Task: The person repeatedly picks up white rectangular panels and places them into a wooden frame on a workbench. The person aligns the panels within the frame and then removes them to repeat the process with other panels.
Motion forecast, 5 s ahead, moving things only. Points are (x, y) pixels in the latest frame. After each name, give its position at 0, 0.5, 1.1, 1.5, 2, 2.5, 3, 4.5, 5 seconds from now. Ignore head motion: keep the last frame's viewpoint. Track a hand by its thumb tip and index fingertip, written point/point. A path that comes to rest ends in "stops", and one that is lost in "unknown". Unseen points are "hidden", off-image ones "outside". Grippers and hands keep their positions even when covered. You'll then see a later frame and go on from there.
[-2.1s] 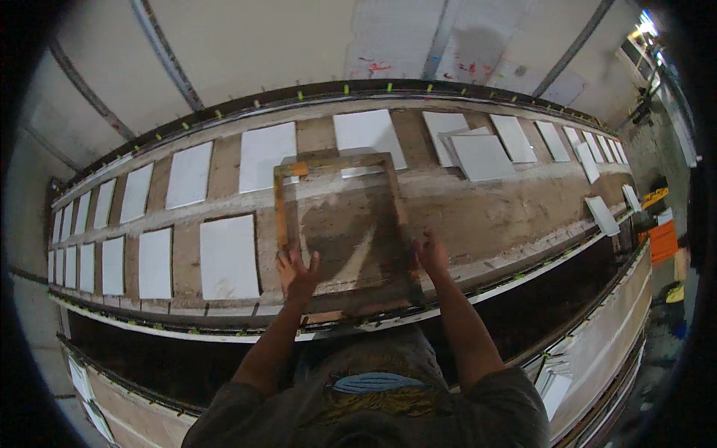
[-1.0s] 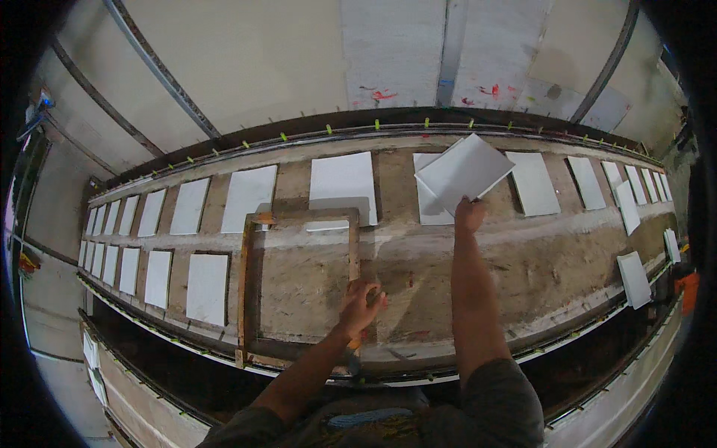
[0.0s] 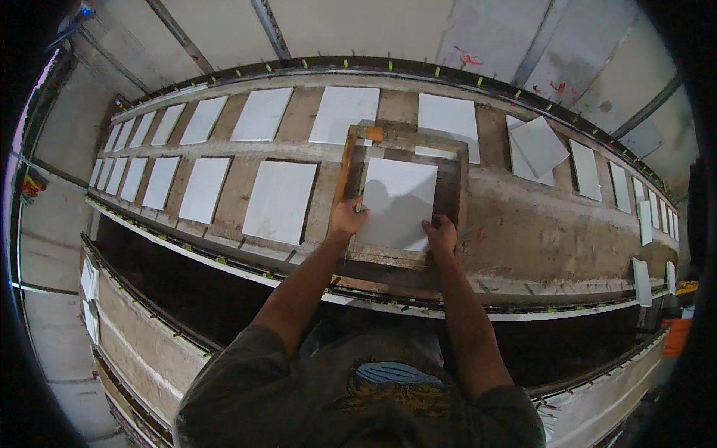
wooden screen frame: (400, 209) (400, 209) (400, 209) (400, 209) (400, 209) (400, 209) (400, 209) (399, 210) (445, 198)
white rectangular panel: (398, 204) (389, 216) stops
left hand: (368, 213)/(360, 196) (363, 226)/(357, 217) (362, 230)/(357, 220) (362, 231)/(357, 221) (358, 235)/(355, 220) (387, 220)/(380, 195) (391, 223)/(380, 199) (343, 221)/(329, 211) (380, 210)/(371, 196)
right hand: (426, 221)/(434, 219) (418, 235)/(424, 230) (416, 239)/(422, 232) (416, 240)/(423, 232) (414, 240)/(424, 232) (403, 220)/(418, 200) (396, 218)/(413, 196) (449, 243)/(465, 233) (499, 232)/(508, 224)

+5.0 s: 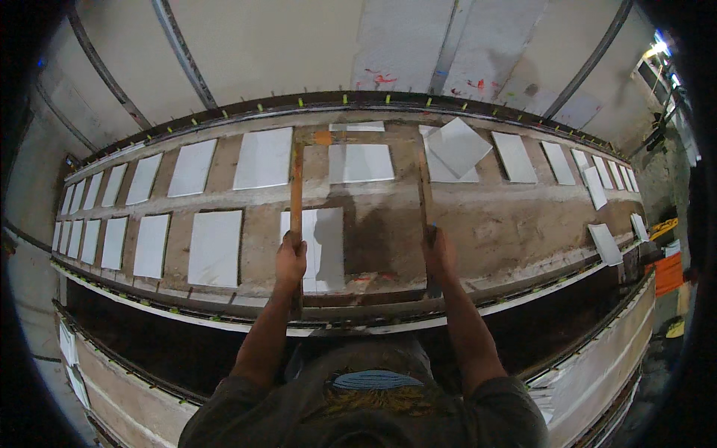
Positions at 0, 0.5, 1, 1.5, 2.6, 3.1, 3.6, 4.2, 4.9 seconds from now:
wooden screen frame: (362, 220) (401, 209) (408, 225) (416, 234) (422, 236) (424, 237) (422, 239) (427, 235) (427, 235)
white rectangular panel: (459, 147) (459, 147) (459, 147) (459, 147) (459, 147) (459, 147) (453, 143) (457, 171) (428, 239)
left hand: (303, 243)/(293, 231) (343, 246)/(336, 246) (358, 259)/(346, 251) (369, 256)/(355, 246) (374, 269)/(358, 257) (373, 243)/(355, 233) (361, 248)/(352, 238) (371, 240)/(359, 229) (394, 256)/(382, 248)
right hand: (426, 241)/(434, 230) (460, 177)/(456, 178) (463, 194)/(459, 194) (468, 235)/(475, 223) (471, 242)/(476, 230) (474, 208)/(481, 204) (462, 163)/(466, 161) (482, 172)/(483, 164) (451, 231)/(456, 222)

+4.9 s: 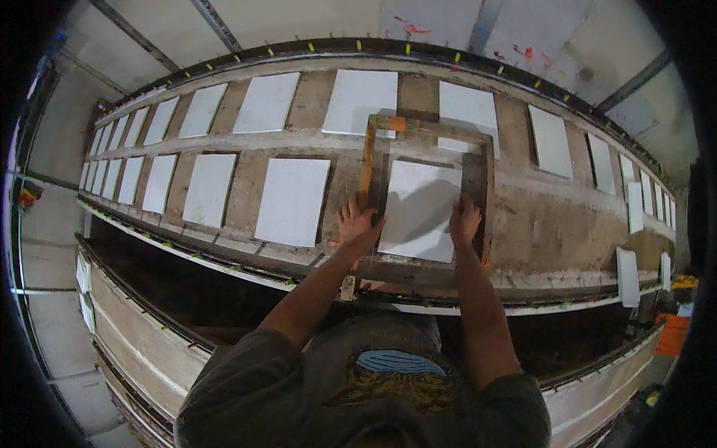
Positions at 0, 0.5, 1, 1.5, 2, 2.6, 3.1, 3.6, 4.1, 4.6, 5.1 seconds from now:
wooden screen frame: (421, 202) (421, 202) (421, 202) (421, 202) (421, 202) (421, 202) (421, 202) (421, 202) (421, 202) (423, 208) (452, 185)
left hand: (383, 221)/(373, 210) (384, 224)/(376, 218) (383, 229)/(376, 222) (383, 229)/(375, 222) (382, 231)/(372, 221) (403, 220)/(393, 193) (418, 218)/(411, 191) (419, 219)/(410, 193) (405, 220)/(400, 192) (364, 228)/(346, 213) (382, 201)/(366, 184)
right hand: (457, 206)/(465, 197) (449, 219)/(459, 207) (449, 221)/(457, 210) (448, 222)/(456, 212) (445, 225)/(453, 214) (442, 220)/(460, 206) (424, 207)/(445, 187) (425, 202)/(448, 181) (450, 216)/(470, 195) (476, 245)/(494, 229) (509, 219)/(524, 203)

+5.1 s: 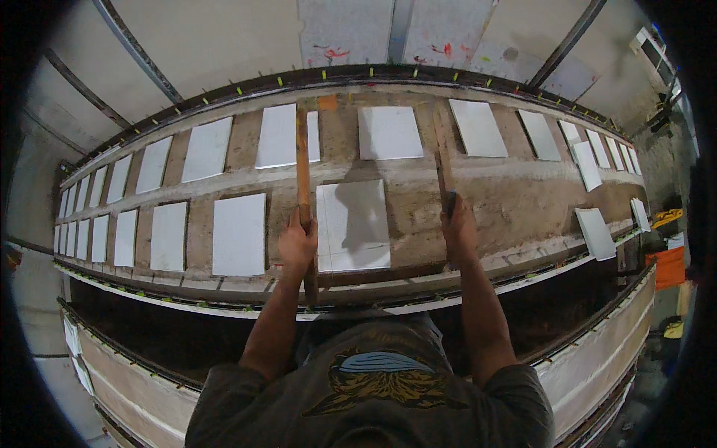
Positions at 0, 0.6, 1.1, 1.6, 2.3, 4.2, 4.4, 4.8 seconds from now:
wooden screen frame: (375, 193) (441, 193) (451, 207) (459, 209) stops
white rectangular panel: (595, 233) (595, 233) (595, 233) (595, 233) (595, 233) (577, 203) (534, 204) (463, 202)
left hand: (315, 221)/(298, 208) (391, 221)/(375, 206) (402, 233)/(384, 221) (412, 237)/(394, 226) (413, 240)/(394, 225) (555, 202)/(551, 189) (521, 187)/(517, 172) (433, 203)/(425, 197)
right hand: (442, 212)/(455, 194) (491, 212)/(497, 200) (495, 222)/(503, 207) (504, 228)/(510, 216) (499, 235)/(507, 222) (595, 227)/(598, 226) (565, 202)/(564, 191) (489, 206)/(492, 197)

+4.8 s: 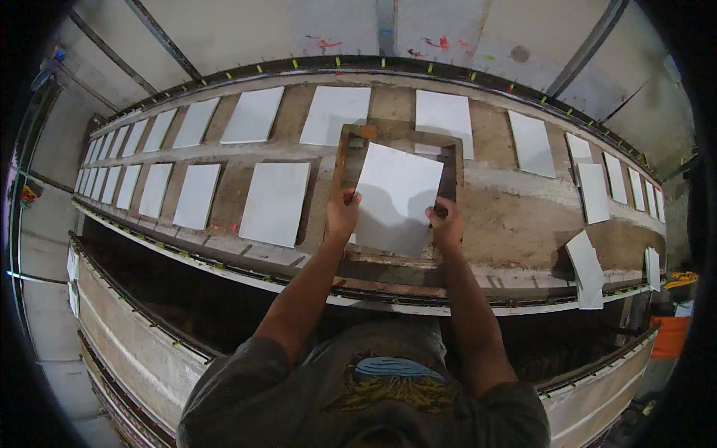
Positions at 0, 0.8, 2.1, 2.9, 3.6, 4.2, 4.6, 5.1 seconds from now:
wooden screen frame: (395, 211) (395, 211) (395, 211) (395, 211) (395, 211) (394, 212) (415, 187) (482, 201)
white rectangular panel: (397, 199) (386, 215) stops
left hand: (358, 195)/(352, 187) (357, 221)/(355, 215) (353, 227)/(350, 223) (385, 227)/(377, 203) (365, 225)/(352, 198) (334, 224)/(321, 214) (353, 205)/(340, 196) (434, 219)/(421, 210)
right hand: (428, 210)/(437, 200) (421, 219)/(426, 208) (417, 223)/(423, 212) (398, 217)/(411, 196) (419, 221)/(439, 197) (446, 247)/(462, 231) (473, 228)/(486, 214) (526, 242)/(537, 228)

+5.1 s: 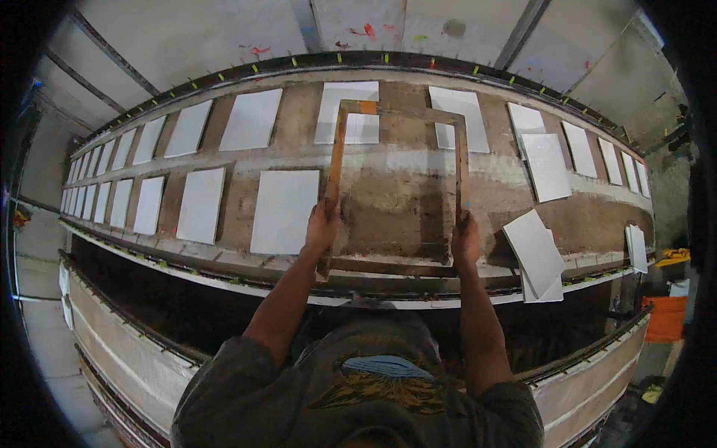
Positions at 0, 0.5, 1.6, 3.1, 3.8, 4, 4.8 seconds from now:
wooden screen frame: (395, 186) (406, 200) (412, 207) stops
white rectangular panel: (533, 251) (533, 251) (533, 251) (433, 203) (405, 216) stops
left hand: (339, 209)/(328, 201) (351, 224)/(338, 217) (366, 225)/(346, 210) (385, 207)/(377, 198) (376, 219)/(370, 215) (375, 219)/(368, 218) (371, 221)/(366, 218)
right hand: (457, 226)/(470, 211) (466, 236)/(478, 220) (472, 244)/(486, 233) (469, 198)/(472, 188) (433, 208)/(441, 201) (431, 210)/(439, 202) (426, 213)/(436, 201)

